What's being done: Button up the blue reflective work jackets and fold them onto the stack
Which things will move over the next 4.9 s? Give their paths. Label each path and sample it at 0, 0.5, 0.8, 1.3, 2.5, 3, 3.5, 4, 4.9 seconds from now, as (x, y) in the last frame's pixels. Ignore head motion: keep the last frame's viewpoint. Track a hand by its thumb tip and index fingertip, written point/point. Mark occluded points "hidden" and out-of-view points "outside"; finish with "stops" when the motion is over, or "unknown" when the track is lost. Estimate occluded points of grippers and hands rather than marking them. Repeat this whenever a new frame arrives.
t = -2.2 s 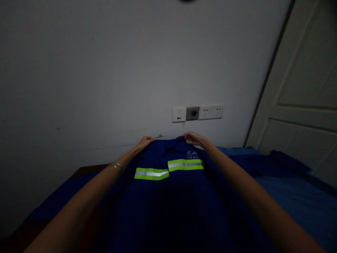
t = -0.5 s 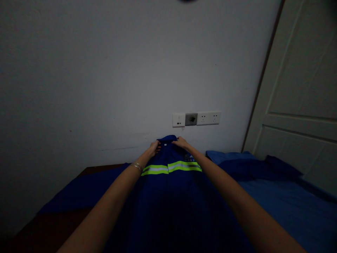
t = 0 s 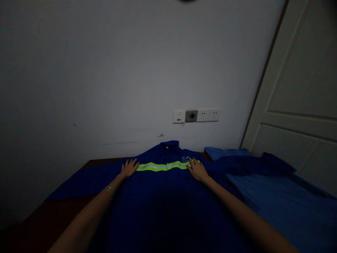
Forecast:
left hand: (139, 164)/(137, 159) (119, 168)/(118, 162) (134, 174)/(132, 167) (126, 185)/(127, 176) outside outside unknown
right hand: (189, 166)/(191, 159) (197, 162)/(197, 158) (181, 177)/(182, 168) (192, 183)/(189, 174) outside/(226, 239) outside/(227, 249) (213, 221)/(210, 198) (214, 202)/(212, 187) unknown

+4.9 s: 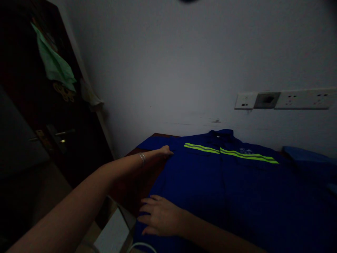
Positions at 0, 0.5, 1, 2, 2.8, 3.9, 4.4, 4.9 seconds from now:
dark blue work jacket with reflective stripes: (221, 184) (223, 184) (222, 185) (216, 181) (216, 181) (216, 181) (217, 176) (220, 176)
left hand: (172, 155)/(169, 157) (173, 154)/(173, 154) (172, 151)/(172, 150) (190, 156)/(189, 152) (200, 152)/(197, 147) (193, 138)/(191, 139) (190, 138)/(189, 136) (309, 158)/(307, 153)
right hand: (143, 239)/(139, 222) (136, 237)/(140, 233) (133, 238)/(131, 229) (202, 173)/(196, 163) (268, 180)/(266, 171) (314, 156)/(305, 150) outside unknown

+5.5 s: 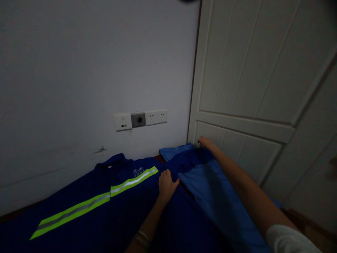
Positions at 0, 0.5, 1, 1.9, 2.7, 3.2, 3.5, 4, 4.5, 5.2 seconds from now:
dark blue work jacket with reflective stripes: (129, 219) hidden hidden hidden (131, 220) (129, 220) (127, 221) (127, 222) (123, 232) (123, 232)
left hand: (178, 179)/(171, 176) (179, 178)/(174, 182) (173, 180)/(173, 177) (177, 181)/(177, 184) (165, 175)/(165, 168) (171, 176)/(163, 165) (173, 178)/(162, 164) (170, 175)/(164, 164) (163, 171)/(163, 166) (63, 222)/(72, 212)

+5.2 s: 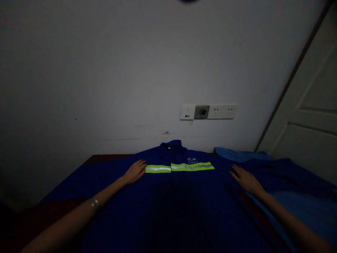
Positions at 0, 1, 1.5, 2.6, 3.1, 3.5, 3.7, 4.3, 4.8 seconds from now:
dark blue work jacket with reflective stripes: (172, 198) (172, 198) (171, 200) (170, 194) (171, 198) (171, 198) (171, 198) (173, 203) (173, 211)
left hand: (146, 169)/(148, 166) (78, 195)/(81, 184) (77, 183)/(77, 184) (88, 167)/(84, 172) (93, 176)/(98, 168) (73, 204)/(82, 192) (66, 204)/(76, 193) (111, 195)/(105, 200) (114, 199)/(109, 197)
right hand: (231, 174)/(231, 167) (179, 176)/(180, 165) (175, 174)/(177, 168) (140, 155)/(138, 155) (131, 167)/(128, 162) (114, 199)/(120, 183) (114, 198)/(120, 183) outside unknown

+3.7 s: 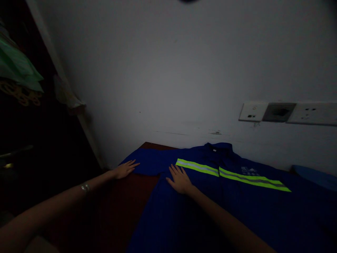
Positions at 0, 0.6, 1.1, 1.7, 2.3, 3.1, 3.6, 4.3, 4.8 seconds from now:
dark blue work jacket with reflective stripes: (216, 204) (218, 207) (221, 214) (221, 216) (222, 219) (222, 219) (227, 216) (223, 211) (218, 210)
left hand: (135, 169)/(139, 164) (165, 174)/(160, 176) (166, 178)/(161, 175) (164, 171)/(163, 173) (173, 178)/(174, 170) (258, 188)/(255, 190) outside outside outside
right hand: (167, 178)/(169, 167) outside outside outside (175, 243)/(166, 226) outside outside outside unknown

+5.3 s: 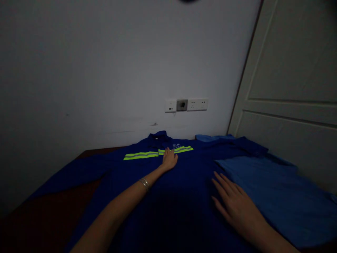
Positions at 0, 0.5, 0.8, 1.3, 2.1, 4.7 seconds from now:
left hand: (177, 155)/(174, 151) (131, 164)/(129, 160) (127, 170)/(126, 164) (127, 173)/(125, 166) (119, 172)/(120, 168) (44, 169)/(40, 172)
right hand: (214, 199)/(210, 181) (171, 161)/(173, 155) (172, 162)/(173, 156) unknown

